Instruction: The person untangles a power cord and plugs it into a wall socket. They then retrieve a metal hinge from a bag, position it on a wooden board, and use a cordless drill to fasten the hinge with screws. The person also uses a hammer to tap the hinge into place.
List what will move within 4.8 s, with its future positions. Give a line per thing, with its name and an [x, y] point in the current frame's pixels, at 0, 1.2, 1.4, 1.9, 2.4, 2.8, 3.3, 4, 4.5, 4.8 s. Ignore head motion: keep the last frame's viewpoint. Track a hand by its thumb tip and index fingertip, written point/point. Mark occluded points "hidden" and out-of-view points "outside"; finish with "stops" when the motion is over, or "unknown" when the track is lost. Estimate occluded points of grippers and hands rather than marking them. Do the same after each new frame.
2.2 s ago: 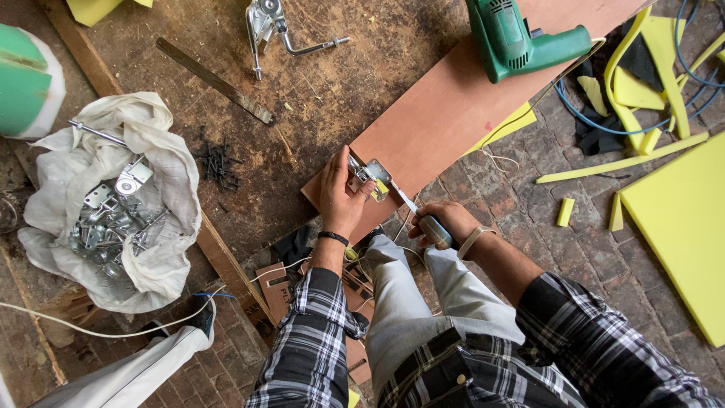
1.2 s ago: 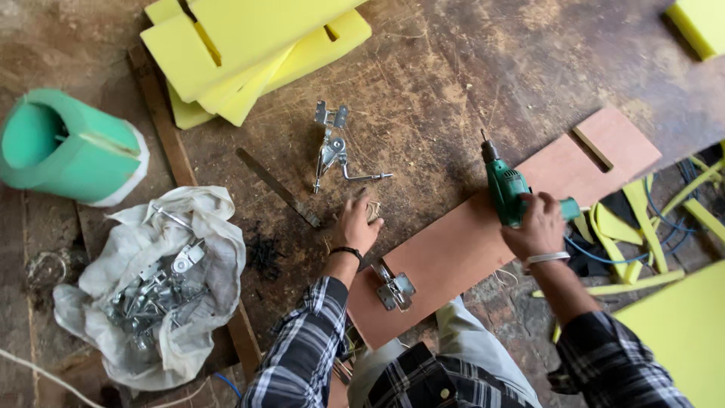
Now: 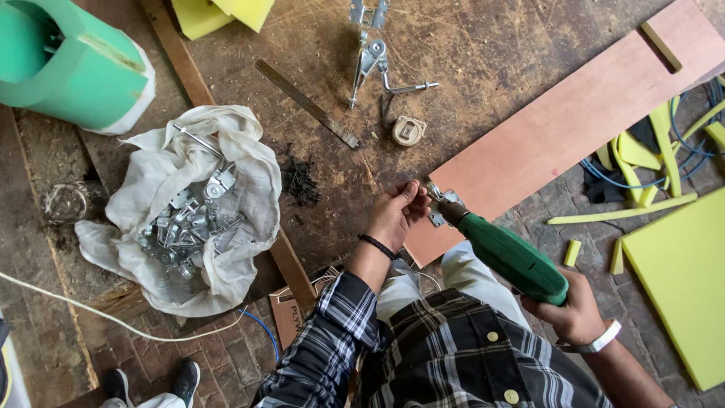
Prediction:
green power drill: [512, 258] [548, 239] [547, 240] [546, 234] [548, 239] [546, 238] [527, 214] [522, 205] [513, 196] [513, 204]
small black screw: [426, 193] [467, 209] [468, 210] [468, 209] [468, 211] [467, 210] [465, 207] hidden hidden hidden
left hand: [411, 185]/[417, 185] [449, 214]/[441, 190] [451, 213]/[443, 189] [453, 212]/[443, 191] [454, 213]/[444, 191] [451, 212]/[442, 191] [451, 210]/[441, 188] [450, 206]/[436, 178] [431, 211]/[400, 230] [435, 210]/[406, 228]
right hand: [527, 304]/[520, 284] [572, 281]/[586, 272] [573, 284]/[588, 275] [575, 274]/[588, 262] [573, 280]/[590, 270] [570, 278]/[585, 268] [556, 252]/[571, 245] [553, 235]/[574, 222] [544, 218]/[569, 211] [550, 223]/[563, 203]

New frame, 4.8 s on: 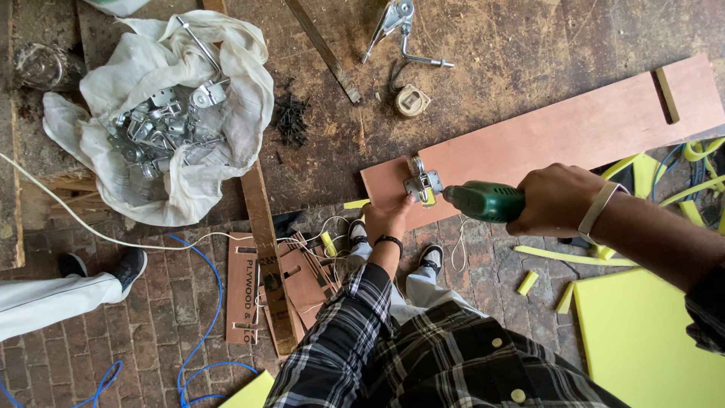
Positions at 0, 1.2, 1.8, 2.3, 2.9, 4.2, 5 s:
green power drill: [487, 201] [490, 186] [475, 215] [488, 255] [488, 260] [477, 255] [477, 255]
small black screw: hidden hidden hidden [411, 200] [421, 209] stops
left hand: [413, 197]/[382, 208] [410, 196]/[383, 204] [301, 162]/[286, 151] [399, 189]/[407, 194] [413, 208]/[420, 225] [420, 208]/[429, 212] [419, 212]/[427, 214]
right hand: [515, 230]/[532, 216] [511, 212]/[527, 211] [488, 256]/[493, 254] [502, 301]/[496, 286] [499, 297]/[514, 296] [485, 295]/[503, 290] [485, 294]/[500, 288]

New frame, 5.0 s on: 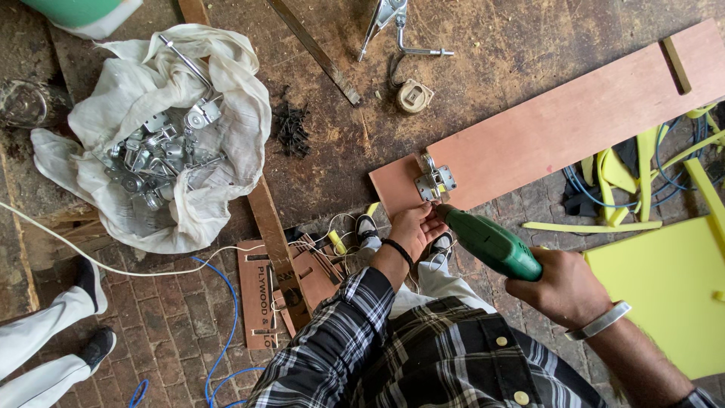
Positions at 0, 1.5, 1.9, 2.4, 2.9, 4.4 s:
green power drill: [494, 245] [485, 221] [483, 218] [525, 221] [533, 168] [528, 171]
long pink slotted plywood board: [555, 125] [557, 126] [558, 129] [561, 139] stops
left hand: [427, 204]/[436, 204] [397, 205]/[408, 216] [399, 206]/[412, 214] [400, 218]/[407, 222] [319, 179]/[314, 181] [464, 153]/[465, 155]
right hand: [507, 285]/[521, 276] [510, 255]/[521, 243] [506, 250]/[520, 239] [544, 262]/[551, 250] [542, 203]/[559, 207] [539, 203]/[549, 215]

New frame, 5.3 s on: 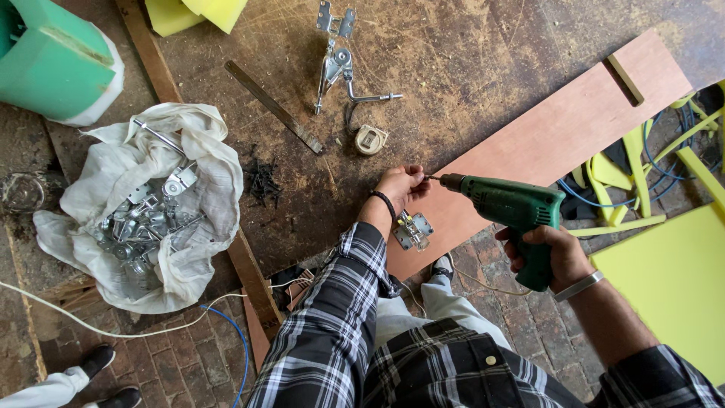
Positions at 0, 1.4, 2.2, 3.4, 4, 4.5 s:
green power drill: [515, 209] [532, 230] [506, 211] [531, 230] [548, 225] [543, 235]
small black screw: [428, 177] [443, 191] [437, 200] [438, 197] [438, 197] [449, 193]
left hand: [424, 170]/[424, 167] [413, 174]/[415, 170] [426, 178]/[426, 174] [386, 237]/[385, 238] [352, 234]/[339, 242] [433, 182]/[440, 185]
right hand: [528, 238]/[504, 229] [546, 262]/[521, 250] [517, 243]/[533, 250] [552, 261]/[530, 253] [565, 262]/[540, 241] [560, 273]/[536, 246]

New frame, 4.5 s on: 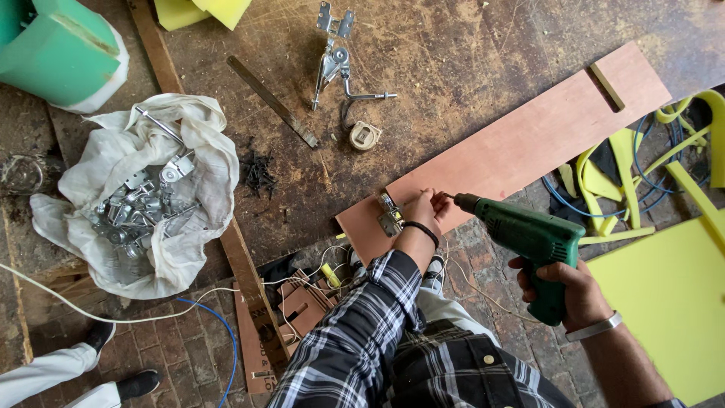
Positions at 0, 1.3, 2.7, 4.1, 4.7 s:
green power drill: [530, 236] [487, 239] [465, 208] [491, 186] [465, 196]
small black screw: [441, 194] [412, 208] hidden hidden hidden
small black screw: hidden hidden hidden [303, 209] [392, 184]
left hand: [427, 184]/[433, 188] [356, 233]/[357, 246] [381, 234]/[391, 240] [310, 205]/[300, 200] [385, 184]/[388, 184]
right hand: [545, 272]/[523, 247] [503, 276]/[508, 277] [494, 232]/[507, 216] [508, 211]/[509, 215] [486, 225]/[475, 220]

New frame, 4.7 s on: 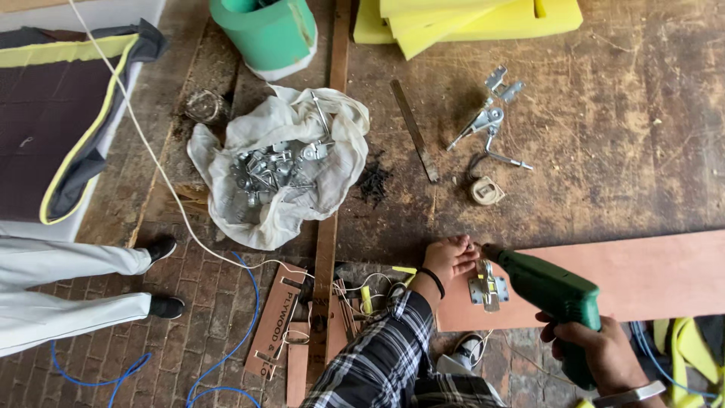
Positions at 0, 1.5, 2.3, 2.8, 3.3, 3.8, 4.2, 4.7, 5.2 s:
green power drill: [549, 289] [557, 335] [570, 338] [548, 324] [523, 309] [521, 314] [524, 315] [526, 351] [525, 347]
small black screw: [472, 243] hidden hidden [471, 259] [461, 241] [459, 242] [469, 235] [467, 279] [470, 282]
left hand: [465, 240]/[468, 241] [460, 245]/[455, 243] [466, 270]/[471, 261] [465, 245]/[469, 245] [462, 225]/[462, 235] [461, 228]/[460, 237] [460, 224]/[456, 230] [465, 255]/[466, 252] [462, 279]/[468, 277]
right hand: [562, 328]/[549, 317] [568, 383]/[553, 365] [574, 385]/[558, 363] [552, 368]/[537, 348] [523, 350]/[508, 324] [519, 354]/[496, 329] [523, 354]/[497, 328] [527, 394]/[529, 403] [525, 388]/[537, 403]

